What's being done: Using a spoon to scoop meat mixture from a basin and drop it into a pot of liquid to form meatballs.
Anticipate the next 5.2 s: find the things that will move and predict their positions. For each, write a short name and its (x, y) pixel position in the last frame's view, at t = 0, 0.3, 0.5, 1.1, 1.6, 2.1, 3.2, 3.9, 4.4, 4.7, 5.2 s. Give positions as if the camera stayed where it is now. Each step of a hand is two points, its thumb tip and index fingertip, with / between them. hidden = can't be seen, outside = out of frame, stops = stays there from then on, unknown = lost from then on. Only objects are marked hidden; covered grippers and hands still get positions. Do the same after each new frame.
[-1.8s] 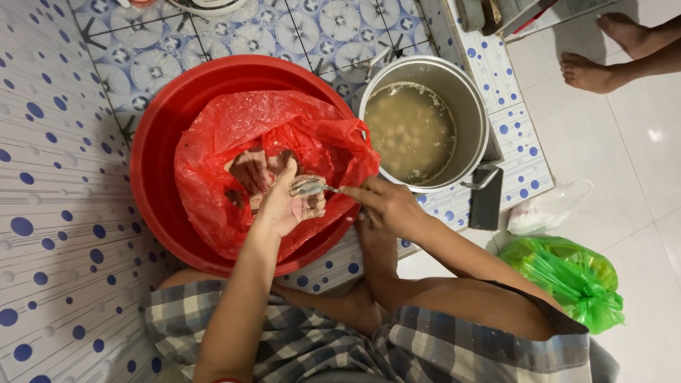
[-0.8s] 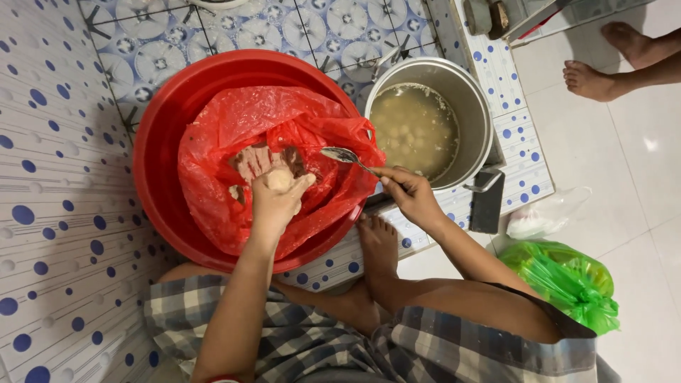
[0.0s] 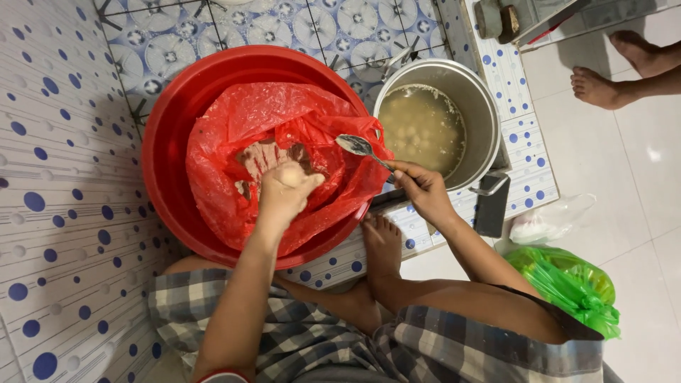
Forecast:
metal spoon: (373, 156) (381, 154) (378, 152) (377, 153) (357, 156) (343, 170) (418, 143) (334, 157) (310, 200) (343, 160) (320, 182)
pale ball of meat mixture: (291, 174) (294, 172) (296, 170) (304, 165) (312, 170) (313, 166) hidden hidden hidden hidden hidden
left hand: (316, 173)/(304, 176) (166, 103)/(182, 121) (226, 116)/(221, 114) (322, 164)/(315, 172) (343, 176)/(329, 175) (332, 168)/(329, 169) (305, 176)/(297, 182) (246, 157)/(299, 139) (238, 158)/(283, 138) (240, 155)/(282, 132) (243, 150)/(283, 145)
right hand: (395, 174)/(385, 163) (404, 172)/(395, 162) (402, 170)/(393, 160) (401, 170)/(393, 159) (386, 178)/(374, 165) (375, 191)/(360, 177) (430, 154)/(424, 145) (357, 178)/(345, 162) (337, 212)/(322, 203) (363, 175)/(351, 164) (355, 199)/(332, 186)

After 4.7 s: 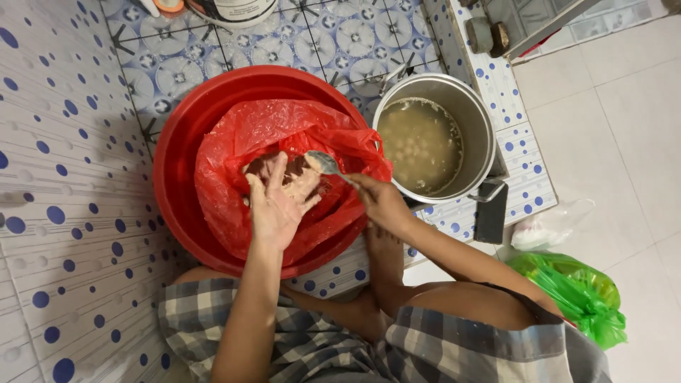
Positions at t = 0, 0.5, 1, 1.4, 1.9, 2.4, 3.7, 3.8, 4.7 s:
metal spoon: (339, 174) (318, 196) (328, 194) (335, 182) (341, 172) (377, 133) (395, 129) (384, 142) hidden
red plastic bag: (289, 179) (289, 179) (289, 179) (289, 179) (289, 179) (293, 182) (293, 192) (294, 183) (301, 186)
left hand: (241, 173)/(281, 151) (244, 168)/(283, 162) (248, 158)/(273, 161) (303, 210)/(325, 181) (295, 194)/(291, 173) (292, 200)/(291, 176) (314, 206)/(314, 201) (301, 209)/(299, 201) (327, 221)/(315, 221)
right hand: (359, 188)/(348, 178) (353, 211)/(330, 199) (362, 209)/(342, 193) (354, 193)/(345, 186) (361, 184)/(350, 175) (381, 168)/(382, 158) (393, 155)/(380, 156) (393, 166)/(379, 159) (374, 159)/(394, 142)

